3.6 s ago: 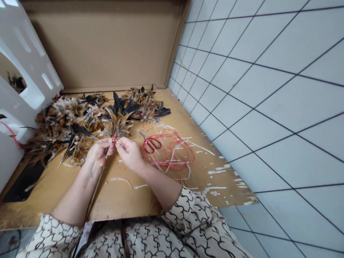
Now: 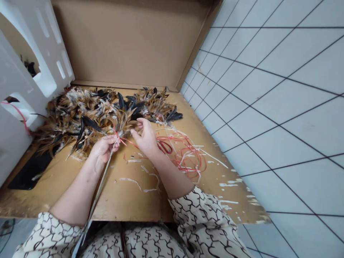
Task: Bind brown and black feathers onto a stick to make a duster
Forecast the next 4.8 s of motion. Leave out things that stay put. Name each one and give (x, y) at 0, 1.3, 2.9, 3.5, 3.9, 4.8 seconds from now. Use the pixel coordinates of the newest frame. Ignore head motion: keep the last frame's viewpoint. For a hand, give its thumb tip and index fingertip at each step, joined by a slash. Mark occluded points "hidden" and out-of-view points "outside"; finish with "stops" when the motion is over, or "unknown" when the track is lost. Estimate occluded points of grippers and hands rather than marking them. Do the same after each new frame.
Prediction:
feather duster on a stick: (117, 135) (123, 142) (108, 166) (118, 154) (117, 156) (122, 161)
red string: (180, 154) (179, 157) (163, 160) (176, 164) (175, 164) (187, 170)
left hand: (120, 138)/(118, 138) (126, 145)/(127, 148) (114, 170)/(110, 173) (124, 155)/(119, 152) (124, 155)/(118, 153) (120, 166)/(123, 156)
right hand: (131, 131)/(133, 122) (126, 141)/(123, 146) (146, 135)/(148, 142) (121, 154)/(122, 158) (123, 159)/(123, 166) (122, 152)/(123, 155)

